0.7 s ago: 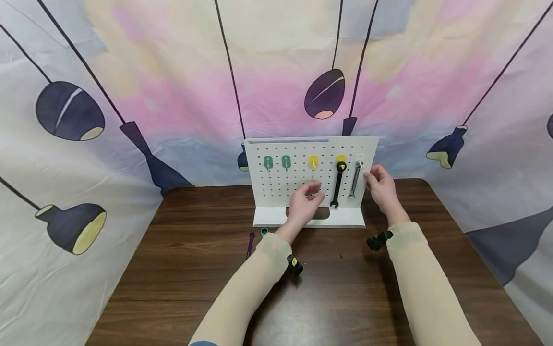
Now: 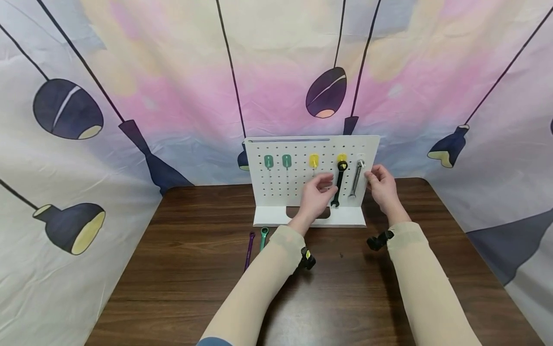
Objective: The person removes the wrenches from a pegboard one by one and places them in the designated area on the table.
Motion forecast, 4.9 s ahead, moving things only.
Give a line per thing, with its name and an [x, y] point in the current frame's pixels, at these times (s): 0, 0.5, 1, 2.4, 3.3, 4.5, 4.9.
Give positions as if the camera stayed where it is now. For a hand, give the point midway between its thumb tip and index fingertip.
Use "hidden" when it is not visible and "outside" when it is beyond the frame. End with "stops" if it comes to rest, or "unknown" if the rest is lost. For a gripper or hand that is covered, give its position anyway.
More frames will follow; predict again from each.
left hand: [330, 181] [331, 182] [333, 184] [335, 190] [335, 194] stops

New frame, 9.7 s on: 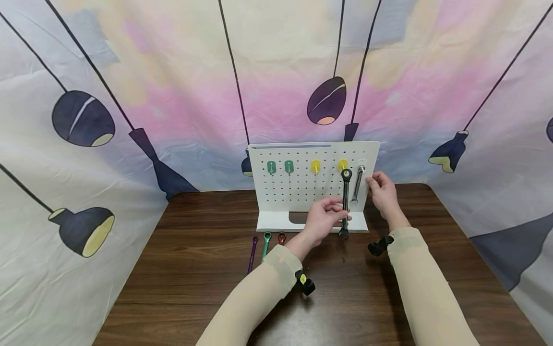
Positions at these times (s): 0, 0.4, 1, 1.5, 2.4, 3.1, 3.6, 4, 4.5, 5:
black combination wrench: [345, 204] [343, 207] [336, 216] [331, 222] [323, 230] [319, 240] [311, 248] [307, 254] [303, 257] [302, 261]
left hand: [342, 207] [339, 210] [332, 220] [328, 226] [319, 230] [314, 239] [306, 247] [302, 252] [298, 256] [296, 261]

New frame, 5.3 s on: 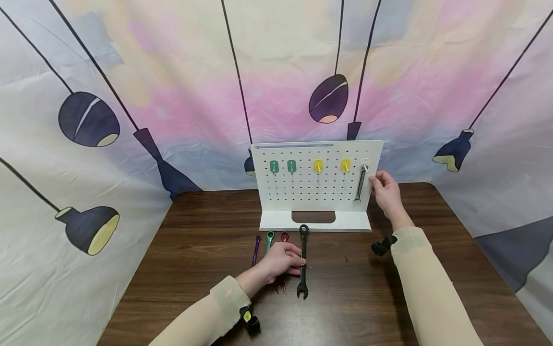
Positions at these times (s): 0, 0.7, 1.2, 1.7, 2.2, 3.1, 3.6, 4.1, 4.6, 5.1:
left hand: [297, 260] [295, 262] [295, 263] [295, 262] [294, 263] [293, 261] [295, 254] [298, 249] [308, 237] [318, 222]

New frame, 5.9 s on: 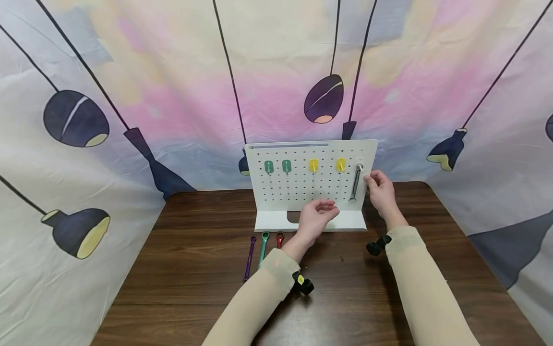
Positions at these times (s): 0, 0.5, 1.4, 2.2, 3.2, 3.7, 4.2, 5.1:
silver combination wrench: [355, 184] [355, 184] [355, 184] [356, 183] [360, 187] [360, 189] [359, 192] [360, 197]
left hand: [331, 207] [338, 198] [345, 188] [348, 183] [354, 184] [355, 186] [356, 188] [357, 200]

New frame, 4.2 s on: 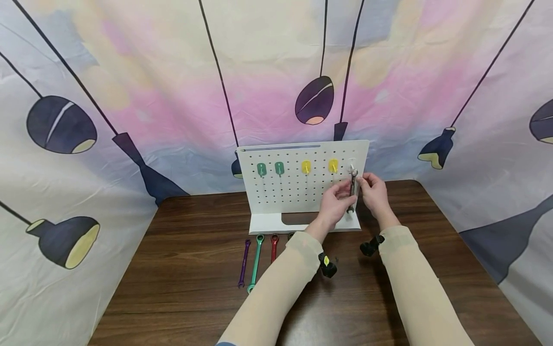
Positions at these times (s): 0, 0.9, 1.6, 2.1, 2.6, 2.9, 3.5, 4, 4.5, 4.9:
silver combination wrench: [353, 192] [354, 197] [354, 198] [354, 198] [355, 199] [355, 200] [356, 199] [359, 200] [356, 202] [349, 211]
left hand: [349, 189] [350, 200] [349, 202] [351, 203] [351, 203] [351, 203] [352, 201] [355, 203] [352, 205] [346, 212]

